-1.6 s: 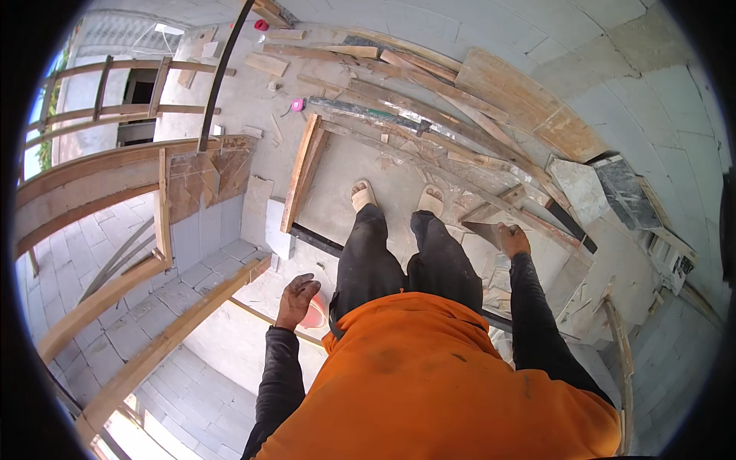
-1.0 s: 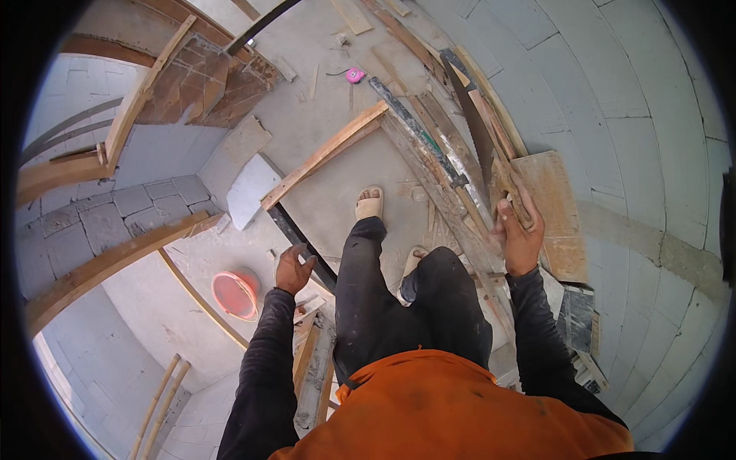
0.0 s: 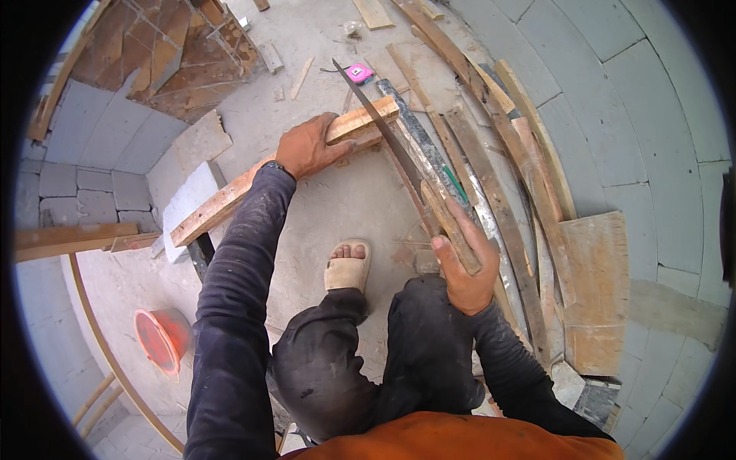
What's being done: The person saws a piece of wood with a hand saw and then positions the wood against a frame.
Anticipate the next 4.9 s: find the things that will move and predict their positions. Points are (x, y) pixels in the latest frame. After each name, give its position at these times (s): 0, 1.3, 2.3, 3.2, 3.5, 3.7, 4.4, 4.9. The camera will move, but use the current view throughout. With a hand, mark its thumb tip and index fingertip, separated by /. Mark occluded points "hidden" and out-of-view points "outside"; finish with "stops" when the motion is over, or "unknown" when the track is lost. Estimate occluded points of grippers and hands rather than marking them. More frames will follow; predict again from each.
hand saw with wooden handle: (406, 164) (400, 176) (374, 129) (369, 115) (380, 154) (371, 138) (419, 152) (422, 147)
light wooden beam: (281, 163) (283, 164) (287, 162) (288, 163) (280, 163) (283, 157) (316, 140) (319, 146)
left hand: (344, 140)/(330, 123) (357, 122)/(336, 132) (362, 143)/(336, 133) (367, 140)/(346, 128) (355, 144)/(333, 131) (357, 149)/(336, 132) (401, 158)/(392, 130) (392, 155)/(392, 124)
right hand: (436, 240)/(450, 201) (433, 260)/(445, 225) (396, 192)/(404, 157) (391, 171)/(400, 140) (402, 227)/(413, 194) (395, 208)/(409, 174) (417, 223)/(440, 188) (413, 221)/(438, 190)

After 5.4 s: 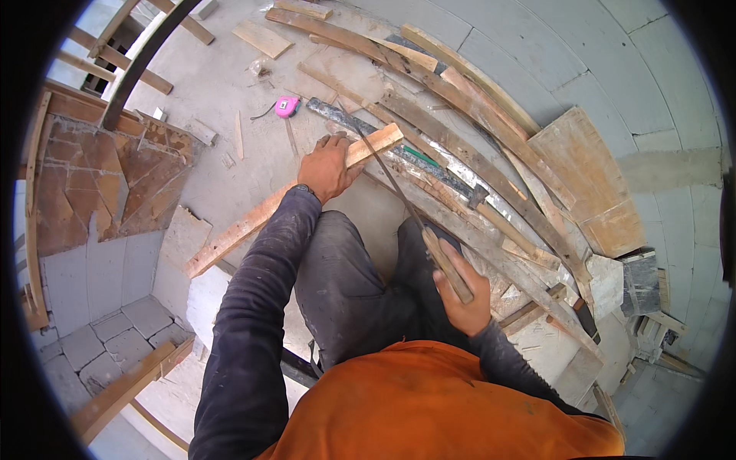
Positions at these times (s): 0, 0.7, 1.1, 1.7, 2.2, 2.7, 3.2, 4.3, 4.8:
hand saw with wooden handle: (404, 199) (374, 154) (368, 138) (406, 198) (418, 208) (392, 159) (431, 159) (413, 185) (411, 181)
light wooden beam: (294, 193) (291, 197) (293, 194) (296, 200) (294, 199) (304, 203) (309, 204) (304, 192) (297, 183)
left hand: (358, 169)/(345, 143) (355, 167)/(341, 141) (358, 166)/(343, 140) (357, 168)/(343, 142) (359, 165)/(346, 139) (361, 183)/(361, 155) (371, 189)/(359, 152) (368, 179)/(356, 150) (358, 162)/(347, 144)
right hand: (436, 273)/(441, 239) (401, 211)/(407, 182) (390, 190)/(396, 165) (437, 264)/(442, 231) (449, 269)/(452, 235) (427, 218)/(435, 189) (465, 234)/(473, 206) (447, 253)/(453, 223) (439, 249)/(448, 218)

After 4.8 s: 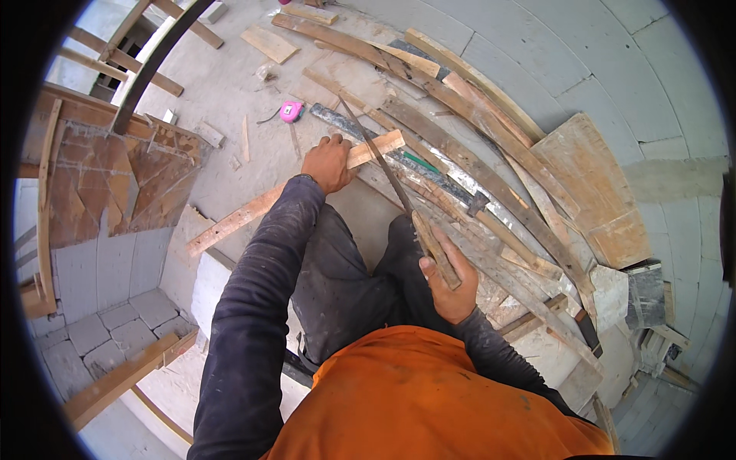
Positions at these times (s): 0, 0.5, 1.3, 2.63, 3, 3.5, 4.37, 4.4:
hand saw with wooden handle: (399, 191) (403, 193) (408, 202) (366, 127) (392, 174) (358, 122) (369, 136) (370, 139)
light wooden beam: (296, 187) (300, 191) (300, 196) (302, 195) (304, 200) (296, 202) (318, 185) (316, 189)
left hand: (355, 169)/(345, 151) (366, 170)/(356, 145) (365, 171)/(354, 148) (372, 167)/(358, 150) (372, 171)/(358, 152) (376, 165)/(358, 145) (372, 175)/(365, 148) (374, 176)/(367, 149)
right hand: (423, 259)/(435, 227) (432, 267)/(441, 236) (439, 275)/(445, 241) (403, 188)/(406, 161) (426, 242)/(429, 213) (386, 166)/(389, 143) (383, 181)/(386, 159) (385, 181)/(389, 159)

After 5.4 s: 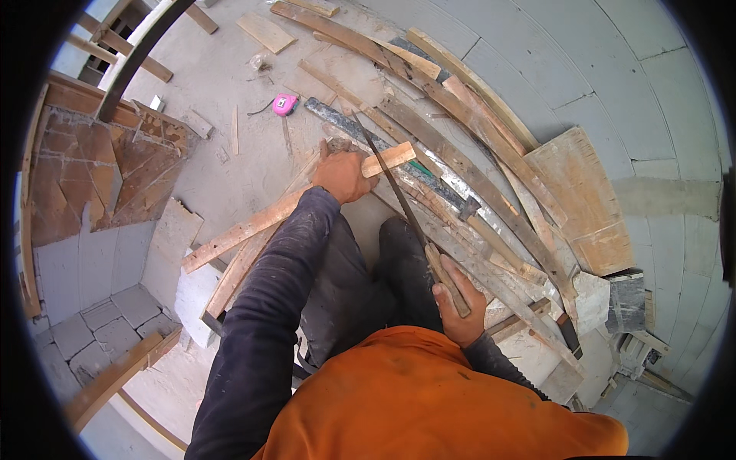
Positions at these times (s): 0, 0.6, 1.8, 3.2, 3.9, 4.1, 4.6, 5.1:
hand saw with wooden handle: (411, 216) (373, 143) (414, 218) (396, 199) (367, 139) (370, 135) (379, 145) (370, 131)
light wooden beam: (298, 204) (295, 201) (296, 204) (292, 206) (293, 202) (292, 197) stops
left hand: (374, 181)/(363, 161) (372, 179)/(360, 156) (371, 173)/(358, 153) (369, 180)/(354, 165) (371, 177)/(352, 152) stops
right hand: (436, 285)/(441, 254) (398, 211)/(407, 186) (439, 279)/(445, 250) (425, 262)/(431, 232) (388, 187)/(394, 162) (389, 187)/(398, 160) (403, 206)/(409, 179) (391, 183)/(399, 159)

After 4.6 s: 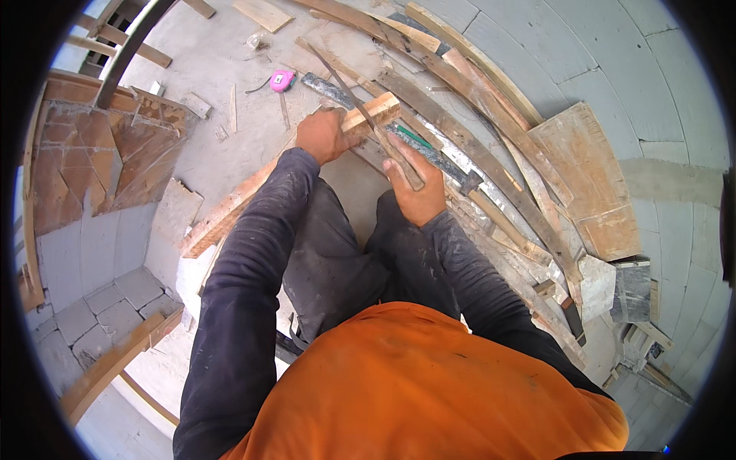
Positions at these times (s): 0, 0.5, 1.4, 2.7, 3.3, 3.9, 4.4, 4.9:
hand saw with wooden handle: (367, 115) (357, 102) (359, 104) (363, 116) (378, 142) (408, 198) (414, 202) (407, 192)
right hand: (393, 177)/(400, 150) (380, 153)/(388, 130) (380, 143)/(388, 119) (382, 160)/(389, 135) (399, 195)/(406, 168) (443, 275)/(450, 241) (445, 268)/(452, 237) (441, 266)/(447, 233)

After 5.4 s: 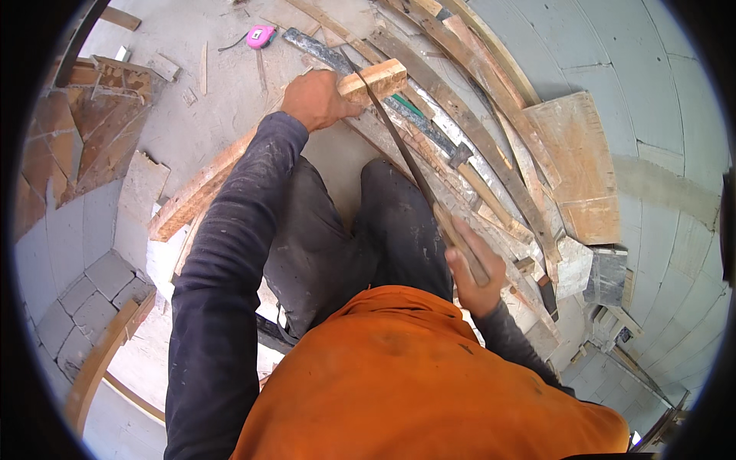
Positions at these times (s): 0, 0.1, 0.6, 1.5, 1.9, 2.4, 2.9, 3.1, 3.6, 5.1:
hand saw with wooden handle: (412, 164) (373, 73) (415, 175) (397, 133) (385, 98) (422, 153) (421, 148) (363, 60) (358, 54) (361, 65)
left hand: (357, 111)/(332, 95) (366, 106)/(342, 90) (359, 113)/(338, 92) (357, 108)/(333, 87) (353, 100)/(336, 64) (353, 105)/(332, 74) (353, 106)/(335, 75) (359, 103)/(340, 72) stops
right hand: (437, 233)/(446, 199) (392, 124)/(401, 96) (447, 267)/(457, 231) (429, 217)/(438, 185) (417, 164)/(422, 131) (454, 239)/(459, 199) (466, 236)/(471, 196) (387, 107)/(398, 84) (380, 82)/(387, 61) (390, 119)/(397, 94)

